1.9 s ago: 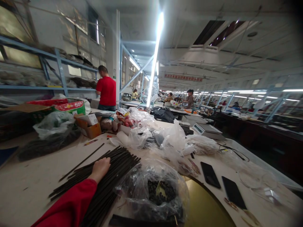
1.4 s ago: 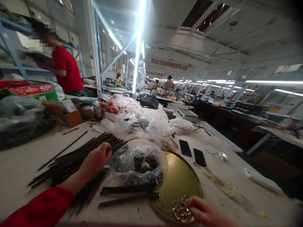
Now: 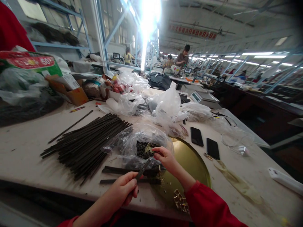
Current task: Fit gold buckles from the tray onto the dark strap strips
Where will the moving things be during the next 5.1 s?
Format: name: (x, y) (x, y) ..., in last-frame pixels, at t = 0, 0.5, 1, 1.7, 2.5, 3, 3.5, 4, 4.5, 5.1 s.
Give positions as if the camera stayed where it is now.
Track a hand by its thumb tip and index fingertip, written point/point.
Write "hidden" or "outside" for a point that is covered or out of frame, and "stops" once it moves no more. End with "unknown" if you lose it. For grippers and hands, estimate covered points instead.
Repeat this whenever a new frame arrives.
dark strap strip: (139, 176) (143, 179) (145, 185) (147, 190) (143, 185) (150, 187) (142, 184) (142, 180) stops
gold buckle: hidden hidden hidden hidden (181, 193) (171, 184) (154, 184) (154, 180) stops
small dark keeper loop: (152, 152) (158, 170) (159, 174) (151, 186) (151, 178) (156, 182) (149, 178) (148, 174) stops
left hand: (139, 180)/(143, 179) (138, 185)/(141, 175) (142, 186)/(145, 191) (147, 191)/(147, 202) (143, 188)/(142, 197) (150, 191)/(148, 206) (153, 185)/(147, 193) (150, 180)/(147, 187) (148, 177)/(145, 187) (150, 180)/(147, 186)
right hand: (155, 154)/(152, 151) (161, 170)/(161, 167) (161, 173)/(159, 170) (154, 187)/(152, 183) (182, 194)/(181, 195) (173, 186)/(171, 188) (157, 183)/(157, 173) (151, 183)/(152, 174) (154, 180)/(151, 170) (151, 184)/(151, 175)

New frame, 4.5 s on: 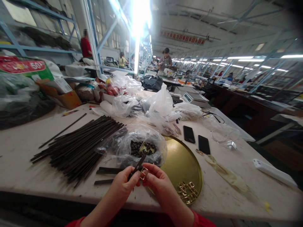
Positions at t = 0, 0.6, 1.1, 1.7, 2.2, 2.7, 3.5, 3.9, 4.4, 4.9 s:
dark strap strip: (133, 173) (134, 175) (134, 175) (134, 175) (134, 169) (134, 173) (132, 183) (133, 179) stops
gold buckle: (143, 173) (144, 175) (144, 175) (142, 179) (142, 174) (137, 173) (137, 181) stops
left hand: (141, 172)/(138, 182) (142, 175)/(139, 181) (143, 176)/(141, 178) (140, 178)/(138, 182) (140, 170)/(136, 179) (135, 176)/(137, 181) (139, 188)/(140, 190) (139, 182)/(134, 190) (138, 183)/(136, 190) (137, 180)/(135, 187)
right hand: (146, 174)/(144, 166) (143, 177)/(143, 170) (144, 173)/(145, 174) (140, 180)/(141, 176) (143, 172)/(144, 169) (140, 171)/(141, 167) (140, 175)/(142, 182) (139, 178)/(143, 184) (139, 176)/(143, 180) (137, 174)/(139, 177)

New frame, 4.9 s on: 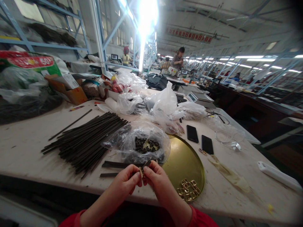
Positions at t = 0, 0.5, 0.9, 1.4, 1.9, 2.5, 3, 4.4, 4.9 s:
dark strap strip: (138, 172) (136, 173) (136, 174) (139, 173) (138, 174) (135, 175) (135, 178) (137, 174) (138, 172)
left hand: (143, 173)/(140, 180) (143, 175)/(142, 178) (143, 174)/(140, 178) (145, 174)/(141, 177) (144, 176)/(141, 182) (142, 175)/(138, 181) (143, 178)/(141, 183) (142, 174)/(142, 183) (140, 178)/(141, 166)
right hand: (143, 168)/(145, 171) (142, 171)/(143, 170) (141, 172)/(144, 175) (144, 171)/(145, 174) (146, 170)/(148, 171) (147, 177)/(144, 174) (147, 180)/(143, 177) (144, 183)/(139, 172) (145, 172)/(146, 169)

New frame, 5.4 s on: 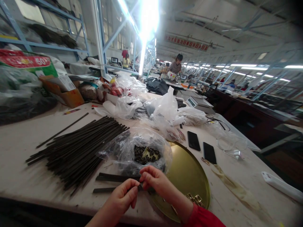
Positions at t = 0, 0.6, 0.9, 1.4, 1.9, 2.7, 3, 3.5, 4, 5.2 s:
dark strap strip: (138, 185) (134, 178) (139, 169) (140, 176) (141, 183) (138, 183) (137, 183) (143, 194) (145, 196) (144, 209)
gold buckle: hidden hidden hidden hidden hidden (142, 181) (141, 179) (147, 185) (149, 190) (162, 199)
small dark keeper loop: hidden (146, 153) (147, 165) (148, 172) (144, 181) (143, 182) (143, 180) (145, 189) (147, 194) (152, 204)
left hand: (141, 185)/(139, 191) (137, 176)/(136, 180) (143, 167)/(144, 171) (144, 177)/(145, 181) (139, 183)/(143, 186) (141, 183)/(142, 180) (139, 185)/(141, 175) (145, 192)/(144, 176) (144, 198)/(144, 199) (148, 216)/(146, 209)
right hand: (143, 172)/(142, 172) (147, 154)/(146, 155) (148, 166)/(147, 167) (150, 176)/(152, 176) (148, 182)/(148, 184) (143, 185)/(146, 182) (143, 186)/(144, 184) (147, 195)/(142, 191) (151, 190)/(152, 194) (153, 200)/(151, 201)

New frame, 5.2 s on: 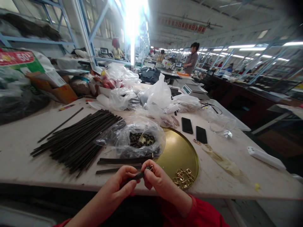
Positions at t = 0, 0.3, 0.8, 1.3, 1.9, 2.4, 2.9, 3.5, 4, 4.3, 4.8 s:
dark strap strip: (136, 177) (134, 182) (133, 186) (138, 193) (139, 189) (134, 190) (138, 201) (124, 162) (122, 160) stops
gold buckle: (151, 169) (149, 172) (145, 179) (145, 188) (144, 190) (139, 188) (143, 201) hidden hidden hidden hidden
small dark keeper loop: (143, 173) (140, 178) (141, 181) hidden hidden (136, 189) hidden hidden hidden hidden hidden
dark strap strip: hidden hidden hidden hidden hidden hidden hidden hidden hidden (85, 138) (90, 133)
left hand: (139, 181)/(138, 177) (138, 186)/(139, 180) (134, 192)/(137, 182) (136, 201)/(144, 181) (142, 194)/(141, 207) (136, 193)/(133, 204) (139, 202)/(133, 218) (107, 150)/(108, 153) (97, 136)/(96, 132) (95, 136)/(94, 133) (94, 136)/(94, 135)
right hand: (143, 170)/(143, 172) (140, 175)/(141, 176) (140, 181)/(139, 182) (138, 191)/(137, 193) (138, 195)/(134, 185) (149, 175)/(142, 181) (133, 211)/(131, 202) (147, 163)/(144, 162) (146, 165)/(143, 164) (147, 169)/(142, 168) (148, 157)/(147, 154)

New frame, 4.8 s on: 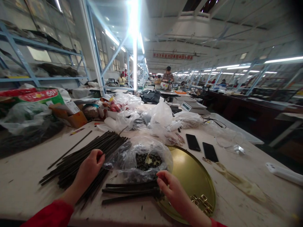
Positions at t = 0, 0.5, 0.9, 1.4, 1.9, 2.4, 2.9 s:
dark strap strip: (100, 156) (133, 179) (130, 178) (127, 190) (132, 201) (137, 192) (141, 192)
small dark keeper loop: hidden hidden hidden hidden (149, 170) (151, 175) (146, 189)
left hand: (105, 159)/(104, 158) (134, 182)/(136, 189) (133, 178)/(135, 184) (130, 188)/(134, 190) (134, 196)/(141, 200) (137, 196)/(138, 205) (143, 196)/(143, 207)
right hand: (158, 180)/(156, 177) (149, 161)/(147, 165) (148, 157)/(149, 154) (143, 168)/(142, 170) (150, 168)/(154, 172) (153, 175)/(152, 173) (148, 187)/(148, 185)

